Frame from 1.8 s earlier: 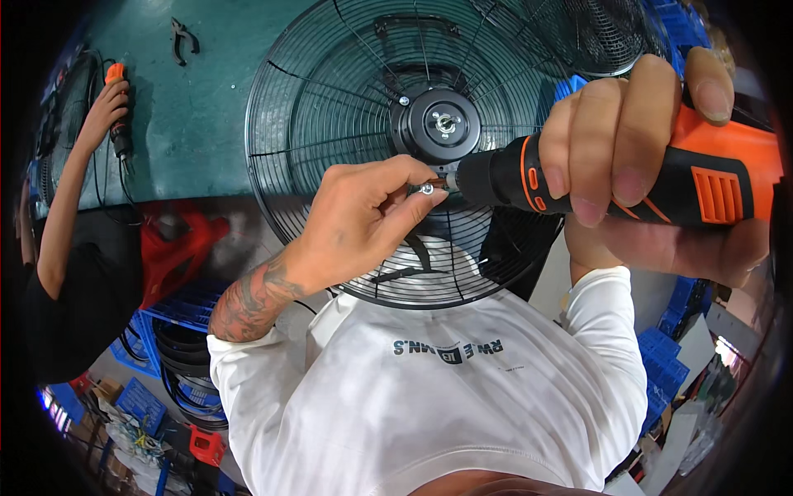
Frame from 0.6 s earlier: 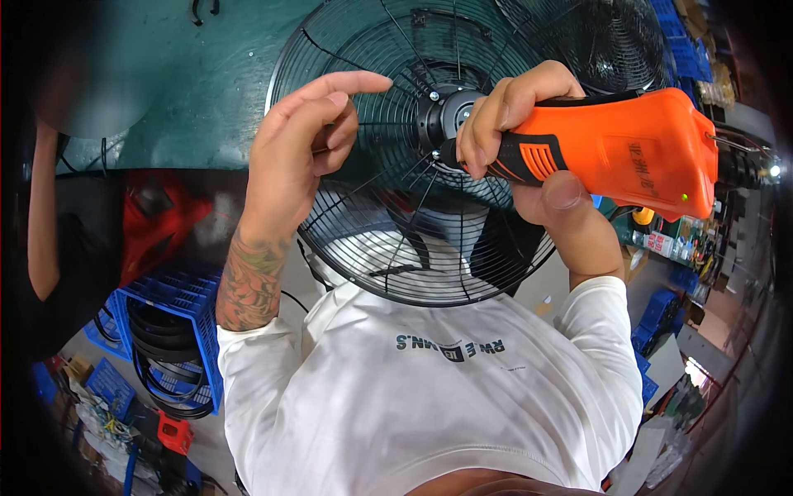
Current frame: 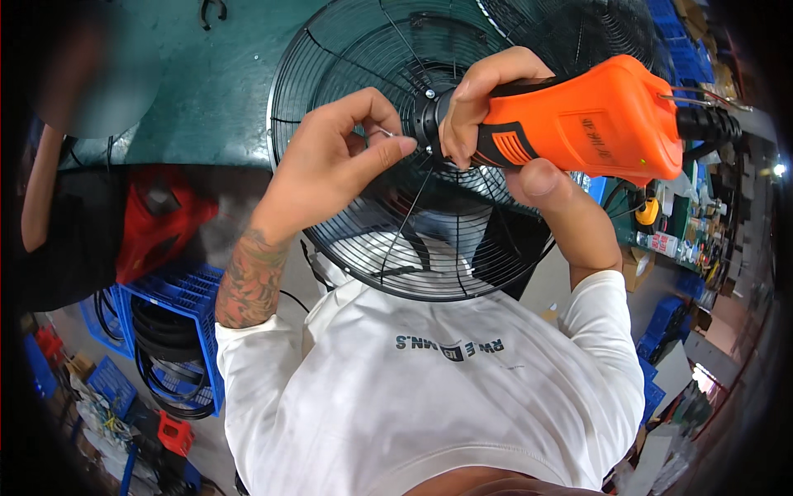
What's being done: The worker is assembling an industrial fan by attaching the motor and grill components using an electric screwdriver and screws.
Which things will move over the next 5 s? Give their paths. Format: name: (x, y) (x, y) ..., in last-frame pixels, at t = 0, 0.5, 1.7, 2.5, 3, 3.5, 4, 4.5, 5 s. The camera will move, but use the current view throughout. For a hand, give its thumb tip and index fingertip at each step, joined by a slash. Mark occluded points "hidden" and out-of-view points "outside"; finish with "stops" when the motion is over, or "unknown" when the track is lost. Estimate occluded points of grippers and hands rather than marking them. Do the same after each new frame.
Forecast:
orange and black electric screwdriver: (551, 126) (697, 243) (650, 157) (682, 154) (618, 85) (594, 58) (569, 42) (566, 37) (704, 241)
black wire fan grill with motor: (444, 128) (444, 128) (444, 128) (444, 128) (424, 126) (437, 124) (444, 121) (549, 151) (549, 151)
small silver screws: (385, 133) hidden (335, 97) hidden hidden hidden hidden hidden hidden
left hand: (400, 129)/(390, 144) (461, 210)/(454, 201) (330, 88)/(342, 53) (320, 61)/(344, 34) (279, 60)/(277, 58) (280, 62)/(286, 61) (269, 69)/(277, 72) (383, 11)/outside (606, 153)/(612, 144)
right hand: (553, 193)/(460, 86) (717, 339)/(737, 201) (631, 213)/(570, 122) (693, 154)/(642, 91) (620, 68)/(601, 62) (582, 63)/(565, 58) (574, 77)/(548, 54) (580, 78)/(544, 51) (713, 243)/(708, 222)

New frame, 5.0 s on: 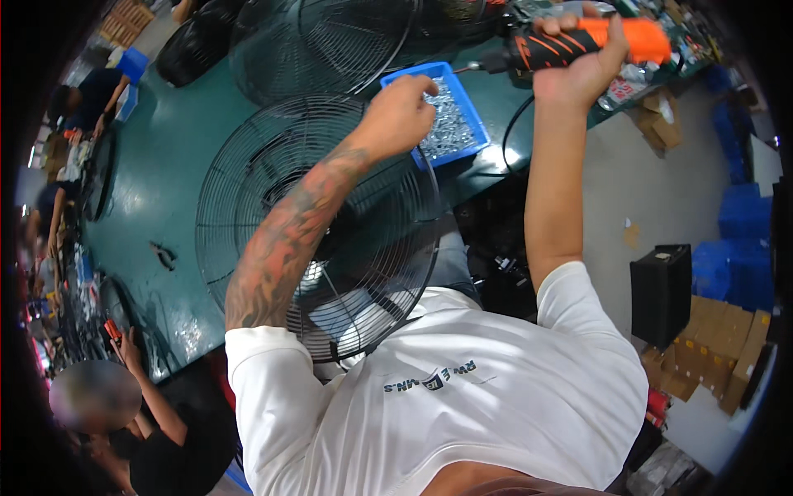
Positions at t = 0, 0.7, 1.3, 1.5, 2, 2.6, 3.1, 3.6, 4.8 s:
orange and black electric screwdriver: (576, 45) (545, 103) (517, 88) stops
black wire fan grill with motor: (320, 229) (302, 230) (221, 227) (145, 216) (123, 208) stops
black fan motor with handle: hidden hidden hidden hidden hidden (507, 263) (501, 251) (492, 234) (299, 233)
left hand: (423, 107)/(428, 89) (215, 250)/(201, 242) (193, 331)/(198, 313) (151, 299)/(154, 287) (130, 222)/(147, 212) (401, 241)/(396, 196) (391, 265)/(395, 210) (406, 242)/(408, 193) (331, 265)/(268, 243)
right hand: (611, 27)/(581, 16) (567, 88)/(560, 90) (548, 100)/(537, 100) (539, 113)/(526, 108) (518, 205)/(509, 215) (513, 262)/(516, 262) (496, 261)/(498, 264) (494, 234)/(499, 234) (311, 266)/(277, 197)

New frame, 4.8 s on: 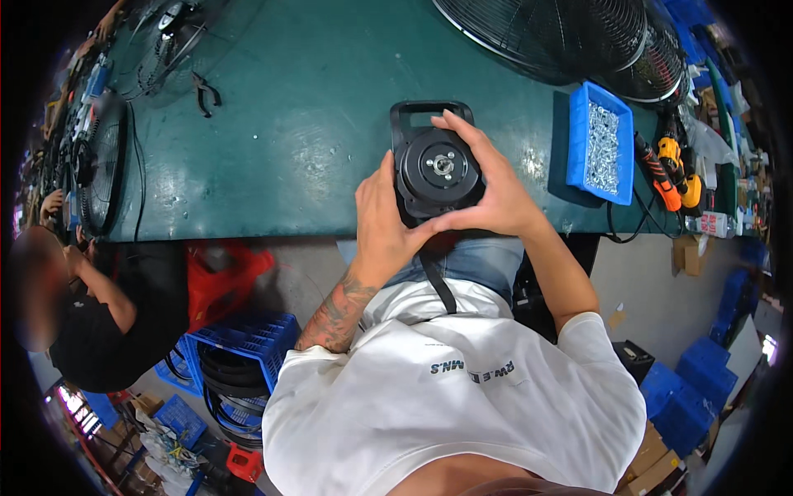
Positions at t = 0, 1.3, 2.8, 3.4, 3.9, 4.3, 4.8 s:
black wire fan grill: (539, 25) outside (431, 181) stops
left hand: (441, 218)/(390, 154) (437, 215)/(381, 151) (306, 296)/(331, 264) (265, 318)/(274, 292) (593, 150)/(603, 133) (582, 151)/(593, 144) (616, 132)/(613, 139)
right hand: (441, 215)/(451, 114) outside (575, 216)/(565, 177) (662, 204)/(641, 194) (659, 159)/(631, 157) (662, 163)/(639, 160) (663, 166)/(643, 163)

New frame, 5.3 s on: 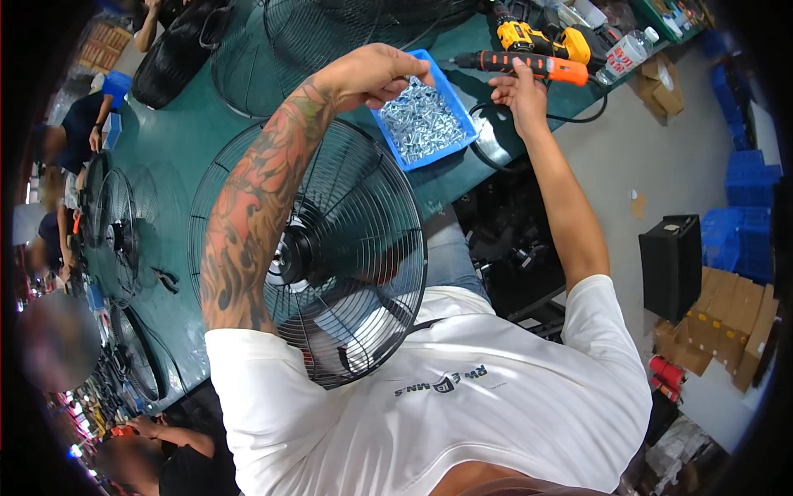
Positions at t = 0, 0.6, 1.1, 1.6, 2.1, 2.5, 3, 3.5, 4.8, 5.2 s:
orange and black electric screwdriver: (520, 64) (477, 100) (258, 229) (211, 245) (211, 161) (213, 174) (192, 212) (158, 236) (166, 241) (168, 245)
black wire fan grill: (307, 250) (307, 250) (307, 250) (307, 250) (307, 250) (302, 253) (278, 260) (257, 274) (281, 266) (284, 264)
small silver screws: (384, 139) (353, 215) (295, 256) (296, 261) (201, 291) (213, 294) (229, 298) (245, 302) hidden hidden
left hand: (426, 68)/(430, 89) (363, 226)/(333, 238) (302, 259)/(291, 247) (305, 264)/(288, 263) (201, 288)/(204, 266) (194, 317)/(196, 299) (209, 310)/(218, 300) (243, 303)/(250, 301) (213, 308)/(212, 292) (214, 302)/(211, 285)
right hand: (517, 62)/(502, 69) (604, 71)/outside (307, 242)/(196, 140) (231, 263)/(172, 196) (195, 166)/(192, 134) (202, 188)/(197, 156) (204, 240)/(199, 209) (129, 229)/(106, 204) (158, 247)/(147, 213) (165, 258)/(163, 222)

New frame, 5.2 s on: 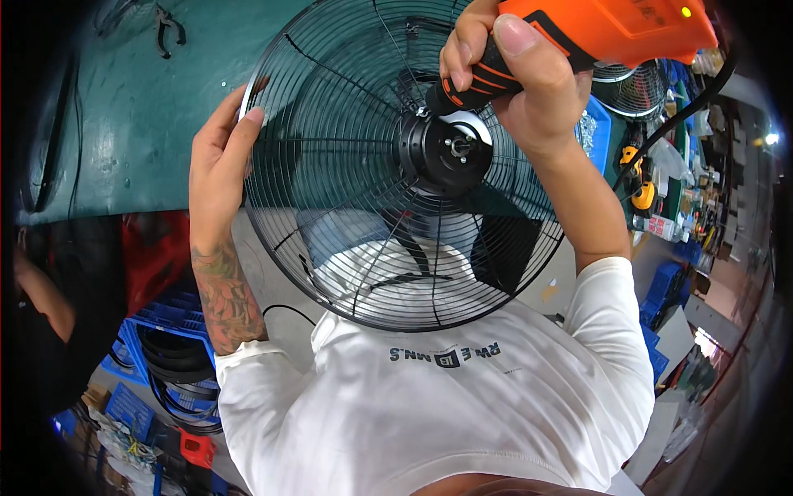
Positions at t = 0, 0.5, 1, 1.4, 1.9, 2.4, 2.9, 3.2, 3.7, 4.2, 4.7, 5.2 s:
orange and black electric screwdriver: (558, 40) (555, 47) (554, 49) (693, 243) (648, 307) (642, 242) (571, 207) (572, 206) (531, 168) (702, 327) (690, 318) (678, 318)
small silver screws: hidden hidden (183, 150) (270, 177) (420, 228) (454, 238) hidden hidden hidden hidden hidden hidden
left hand: (257, 112)/(261, 84) (258, 110)/(263, 83) (193, 140)/(206, 92) (405, 208)/(424, 157) (416, 235)/(459, 164) (365, 167)/(323, 78) (338, 154)/(324, 103) (333, 155)/(323, 110) (355, 184)/(356, 148) (585, 155)/(584, 151) (602, 164)/(590, 155) (519, 246)/(534, 225)
right hand: (502, 18)/outside (506, 56)/(486, 4) (484, 57)/(457, 15) unknown

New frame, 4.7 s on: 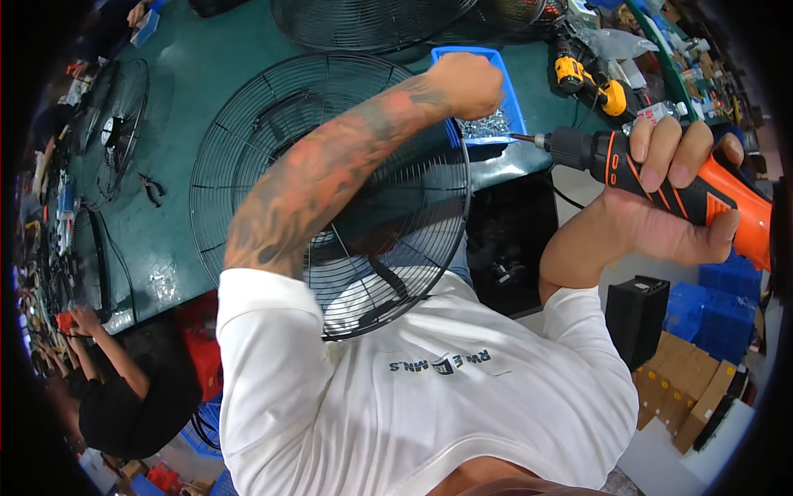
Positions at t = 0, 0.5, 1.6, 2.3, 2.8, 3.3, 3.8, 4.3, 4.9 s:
orange and black electric screwdriver: (663, 176) (504, 183) (332, 147) (319, 133) (318, 109) (329, 40) (288, 79) (298, 70) (594, 103)
black fan motor with handle: (315, 182) (315, 182) (315, 182) (315, 182) (315, 182) (315, 182) (315, 182) (321, 179) (129, 145)
black wire fan grill: (330, 192) (330, 192) (330, 192) (336, 191) (332, 190) (330, 193) (330, 201) (336, 186) (163, 144)
small silver screw: hidden (358, 213) (316, 198) hidden hidden (337, 181) (337, 181) hidden hidden
left hand: (490, 95)/(478, 97) (348, 226)/(352, 202) (217, 227)/(182, 206) (201, 231)/(194, 216) (200, 221)/(195, 206) (198, 218)/(192, 203) (197, 220)/(192, 204) (219, 236)/(232, 219) (111, 255)/(115, 235)
right hand: (729, 248)/(729, 148) (647, 286)/(622, 88) (341, 166)/(301, 109) (298, 183)/(292, 146) (289, 187)/(268, 151) (287, 79)/(281, 61) (271, 123)/(267, 104) (266, 109)/(258, 88) (665, 91)/(620, 32)

